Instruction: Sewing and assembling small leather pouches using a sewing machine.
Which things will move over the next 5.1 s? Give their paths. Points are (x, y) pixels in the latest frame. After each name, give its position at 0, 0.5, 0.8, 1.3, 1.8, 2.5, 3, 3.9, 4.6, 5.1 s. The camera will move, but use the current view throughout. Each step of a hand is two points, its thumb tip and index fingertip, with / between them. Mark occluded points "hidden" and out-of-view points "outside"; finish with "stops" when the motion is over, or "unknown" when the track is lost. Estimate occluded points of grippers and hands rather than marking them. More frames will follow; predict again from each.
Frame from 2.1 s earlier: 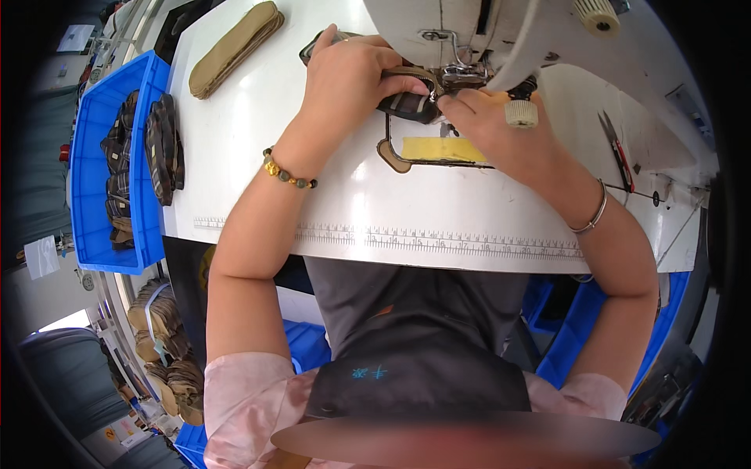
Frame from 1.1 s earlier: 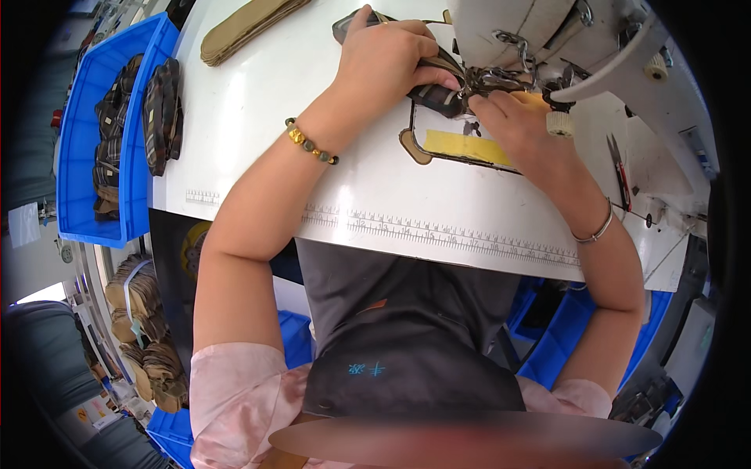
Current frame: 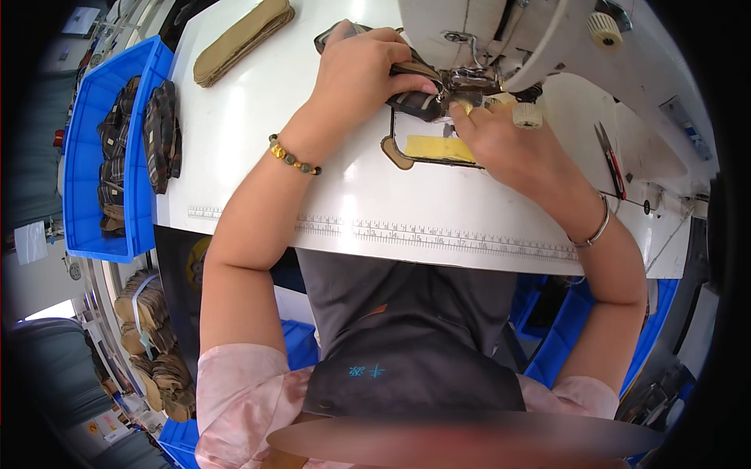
plaid zip pouch with sewn grey-backed panel: (401, 87) (397, 91) (395, 95) (398, 95) (382, 84) (349, 133) (269, 185) (247, 213) (270, 213) (289, 211)
left hand: (429, 92)/(401, 69) (430, 90)/(395, 71) (426, 94)/(386, 83) (423, 91)/(387, 79) (415, 74)/(389, 66) (356, 148)/(342, 142) (236, 184)/(262, 154) (234, 189)/(248, 200) (251, 199)/(287, 152) (228, 195)/(271, 157)
right hand: (482, 123)/(480, 128) (482, 125)/(459, 101) (485, 126)/(467, 107) (476, 134)/(477, 132) (474, 127)/(473, 122) outside outside outside (341, 302)/(331, 299) (359, 290)/(362, 290)

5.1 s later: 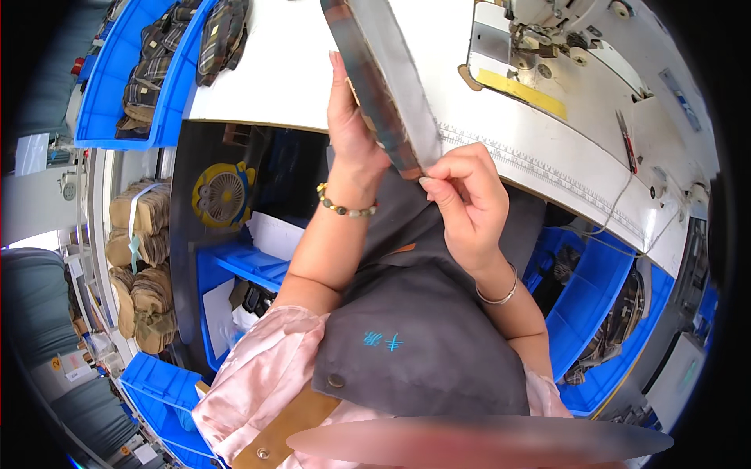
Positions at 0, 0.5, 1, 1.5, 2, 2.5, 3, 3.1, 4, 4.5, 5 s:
plaid zip pouch with sewn grey-backed panel: (381, 84) (411, 97) (416, 99) (411, 106) (425, 117) (469, 182) (490, 175) (495, 188) (634, 352) (641, 332) (641, 332)
tan oval panel: outside outside outside outside outside outside outside outside outside (415, 58) (402, 77)
left hand: (315, 66)/(376, 39) (349, 79)/(385, 62) (422, 133)/(431, 109) (421, 131)/(430, 120) (423, 156)/(427, 123) (461, 212)/(468, 189) (407, 139)/(416, 128) (395, 129)/(410, 123) outside (412, 65)/(407, 60) (388, 83)/(397, 71)
right hand: (424, 179)/(431, 176) (475, 144)/(460, 143) (475, 140)/(466, 147) (481, 133)/(464, 146) (469, 187)/(472, 196) (488, 187)/(483, 169) (552, 193)/(537, 175) (567, 204)/(555, 185) (632, 355)/(630, 355) (598, 223)/(604, 212) (467, 104)/(454, 79)

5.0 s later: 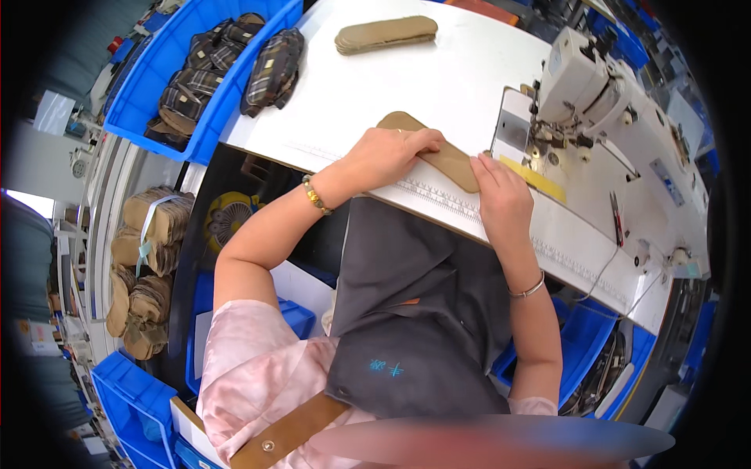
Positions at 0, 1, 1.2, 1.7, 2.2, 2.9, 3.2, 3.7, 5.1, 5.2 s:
tan oval panel: (432, 150) (460, 133) (457, 130) (462, 132) (462, 132) (462, 132) (462, 132) (479, 148) (482, 172) (477, 162)
dark plaid pouch shell: (271, 70) (275, 68) (265, 66) (425, 180) (441, 258) (439, 286) (439, 252) (448, 152) (468, 153) (466, 155)
left hand: (420, 154)/(429, 145) (253, 80)/(244, 76) (239, 75)/(236, 67) (354, 173)/(362, 166) (427, 207)/(439, 220) (444, 261)/(439, 267) (436, 240)/(436, 239) (491, 141)/(477, 141) (507, 145)/(497, 150) (507, 151)/(500, 152)
right hand: (484, 183)/(477, 160) (476, 190)/(483, 172) (475, 187)/(482, 169) (469, 195)/(466, 174) (459, 274)/(466, 260) (452, 285)/(457, 289) (450, 248)/(452, 254) (490, 199)/(492, 176) (511, 179)/(518, 183) (507, 187)/(512, 185)

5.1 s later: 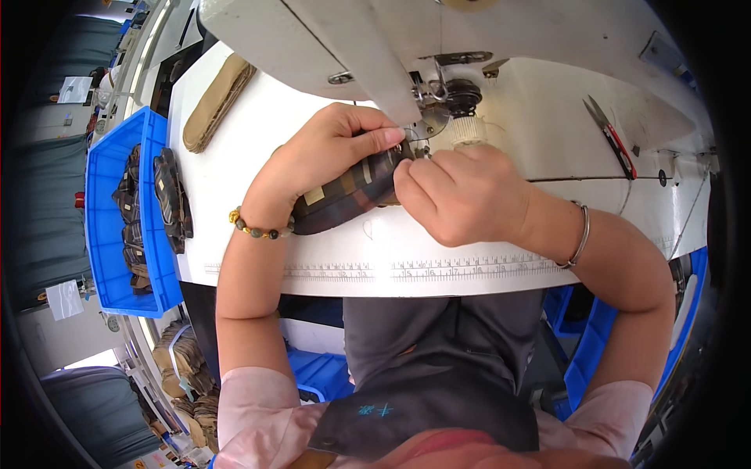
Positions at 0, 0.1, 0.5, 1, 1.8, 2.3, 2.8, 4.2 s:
tan oval panel: (381, 197) (369, 189) (320, 161) (321, 160) (324, 161) (322, 160) (322, 164) (319, 133)
dark plaid pouch shell: (350, 188) (351, 190) (336, 189) (338, 190) (339, 181) (334, 182) (339, 184) (345, 152)
left hand: (398, 136)/(395, 146) (401, 146)/(399, 147) (393, 144)/(390, 135) (401, 148)/(402, 140) (402, 148)/(399, 137) (400, 148)/(397, 137) (406, 146)/(397, 137) (396, 87)/(401, 74)
right hand: (420, 187)/(430, 190) (424, 198)/(426, 194) (430, 207)/(421, 187) (426, 204)/(421, 191) (429, 214)/(420, 194) (430, 216)/(418, 194) (434, 213)/(420, 191) (453, 154)/(423, 125)

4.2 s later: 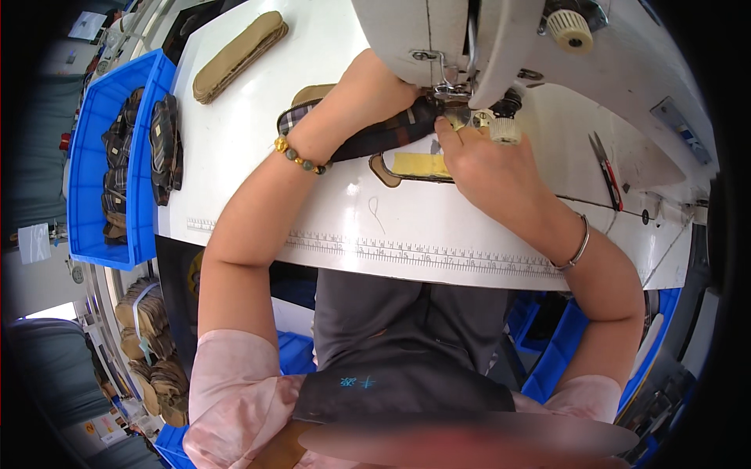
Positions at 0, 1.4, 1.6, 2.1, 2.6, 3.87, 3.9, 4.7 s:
tan oval panel: (340, 106) (342, 110) (342, 111) (341, 114) hidden (343, 174) (344, 174) (403, 191)
dark plaid pouch shell: (361, 129) (363, 129) (362, 130) (364, 136) (367, 167) (377, 172) (377, 173) (385, 175)
left hand: (425, 81)/(431, 71) (417, 121)/(424, 102) (417, 117)/(421, 100) (417, 113)/(416, 95) (415, 118)/(409, 100) (426, 114)/(413, 86) (426, 112)/(415, 88) (416, 124)/(418, 106)
right hand: (464, 154)/(442, 120) (461, 157)/(464, 157) (460, 156)/(465, 158) (456, 158)/(459, 156) (451, 161)/(441, 141) (441, 190)/(437, 171) (437, 192)/(434, 174) (420, 220)/(427, 176)

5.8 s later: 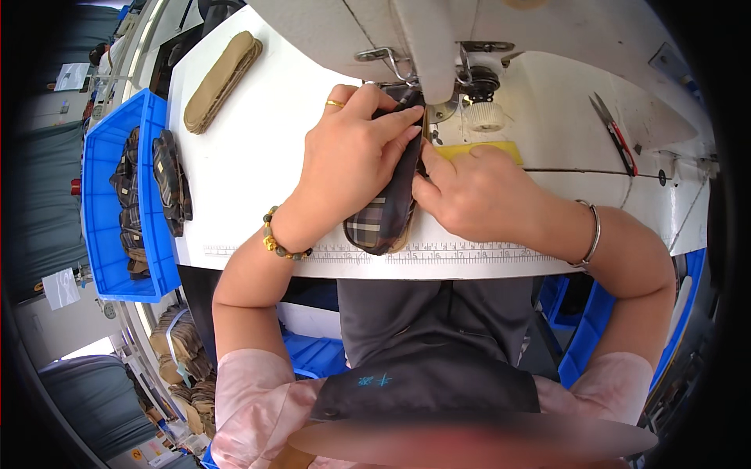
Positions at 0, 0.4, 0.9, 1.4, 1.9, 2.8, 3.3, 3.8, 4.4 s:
tan oval panel: (408, 188) (422, 185) (425, 157) (427, 147) (428, 143) (426, 119) stops
dark plaid pouch shell: (387, 174) (396, 173) (394, 151) (391, 139) (394, 136) (392, 107) (391, 103) (393, 104) (394, 93)
left hand: (404, 133)/(413, 116) (397, 155)/(422, 131) (396, 221)/(414, 150) (396, 197)/(416, 160) (414, 184)/(423, 165) (403, 162)/(417, 128) (399, 171)/(417, 148) (407, 174)/(425, 151) (398, 156)/(414, 124)
right hand: (429, 208)/(433, 178) (440, 211)/(441, 190) (449, 204)/(441, 176) (445, 231)/(441, 204) (441, 231)/(438, 213) (440, 196)/(431, 169) (442, 201)/(440, 181) (445, 225)/(445, 203) (441, 189)/(442, 173)

